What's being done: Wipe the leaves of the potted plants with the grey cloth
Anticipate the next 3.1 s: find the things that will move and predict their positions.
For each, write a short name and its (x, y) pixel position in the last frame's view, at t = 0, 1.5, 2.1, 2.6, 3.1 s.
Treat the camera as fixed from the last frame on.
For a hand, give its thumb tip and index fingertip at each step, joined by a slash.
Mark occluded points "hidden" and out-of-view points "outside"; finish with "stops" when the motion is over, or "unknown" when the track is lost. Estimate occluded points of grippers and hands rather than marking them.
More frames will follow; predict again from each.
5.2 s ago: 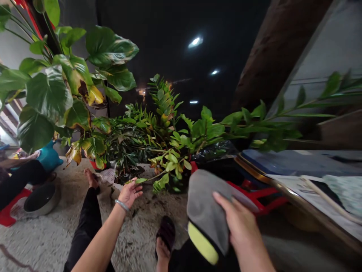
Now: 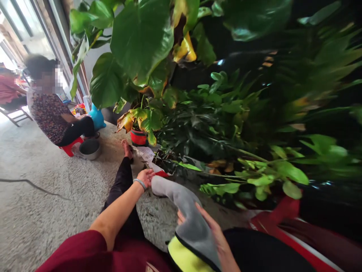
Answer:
grey and yellow cloth: (189, 223) (195, 228) (194, 232) (191, 217) (240, 177)
left hand: (151, 171)/(153, 171) (154, 179)/(153, 177) (160, 175)/(161, 175) (154, 157)/(153, 154) (165, 146)/(163, 137)
right hand: (188, 204)/(186, 206) (199, 210)/(194, 208) (198, 213)/(193, 212) (199, 216)/(194, 212) (251, 163)/(234, 165)

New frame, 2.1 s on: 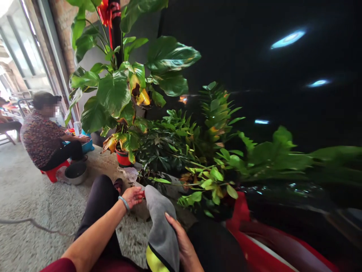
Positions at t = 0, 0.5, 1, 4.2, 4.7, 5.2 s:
grey and yellow cloth: (162, 233) (163, 223) (182, 179) (169, 167) (160, 190) (154, 196)
left hand: (140, 189)/(141, 190) (134, 173)/(134, 171) (142, 163)/(141, 157) (146, 166)/(146, 168) stops
right hand: (164, 214)/(162, 216) (167, 219)/(165, 218) (184, 168)/(181, 172) (168, 165)/(169, 166) (166, 172)/(166, 176) (162, 176)/(160, 180)

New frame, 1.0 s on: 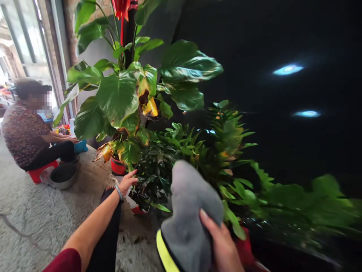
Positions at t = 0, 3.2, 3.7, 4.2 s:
grey and yellow cloth: (189, 219) (173, 198) (158, 229) (150, 237)
left hand: (138, 180)/(138, 171) (142, 183)/(142, 184) stops
right hand: (194, 207)/(187, 207) (172, 196)/(172, 195) (169, 206)/(167, 208) (162, 209)/(159, 212)

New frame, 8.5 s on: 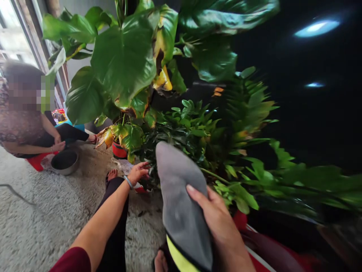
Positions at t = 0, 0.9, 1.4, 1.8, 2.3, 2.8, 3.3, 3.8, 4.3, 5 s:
grey and yellow cloth: (184, 208) (162, 228) (159, 201) (158, 178) (185, 190) outside (251, 239) (284, 240) (287, 251) (225, 244)
right hand: (183, 183)/(178, 182) (172, 203)/(169, 204) (161, 188)/(158, 185) (160, 173)/(155, 170) (187, 187)/(183, 185) outside (274, 236)/(255, 228) (299, 242)/(288, 233) (291, 246)/(280, 238) (240, 231)/(229, 221)

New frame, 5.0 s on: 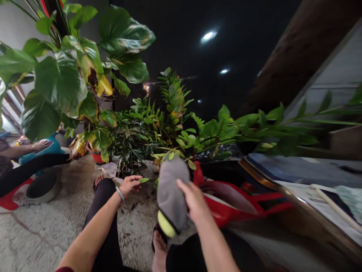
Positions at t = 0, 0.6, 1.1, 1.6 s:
grey and yellow cloth: (173, 194) (171, 200) (154, 218) (162, 198)
left hand: (141, 183)/(142, 178) (140, 183)/(141, 180) (133, 180)/(133, 177) (132, 185)/(132, 181)
right hand: (176, 181)/(174, 179) (173, 191)/(173, 189) (155, 210)/(154, 210) (162, 196)/(161, 196)

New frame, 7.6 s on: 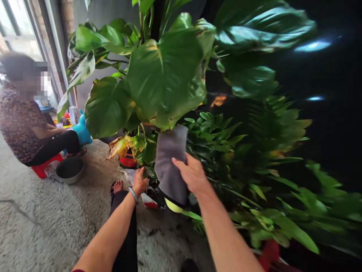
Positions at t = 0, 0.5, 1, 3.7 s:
grey and yellow cloth: (171, 166) (172, 167) (211, 236) outside
left hand: (147, 180)/(147, 168) (152, 182)/(152, 171) (162, 185)/(160, 175) (208, 235)/(202, 223)
right hand: (171, 160)/(167, 157) (174, 160)/(170, 156) (208, 209)/(195, 198) outside

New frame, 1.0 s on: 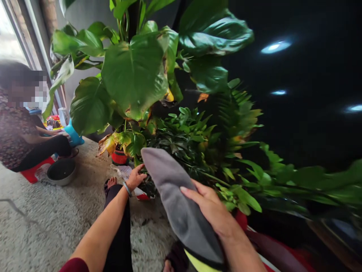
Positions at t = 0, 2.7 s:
grey and yellow cloth: (181, 208) outside
left hand: (148, 176)/(147, 167) (185, 211)/(182, 204)
right hand: (178, 186)/(171, 180) outside

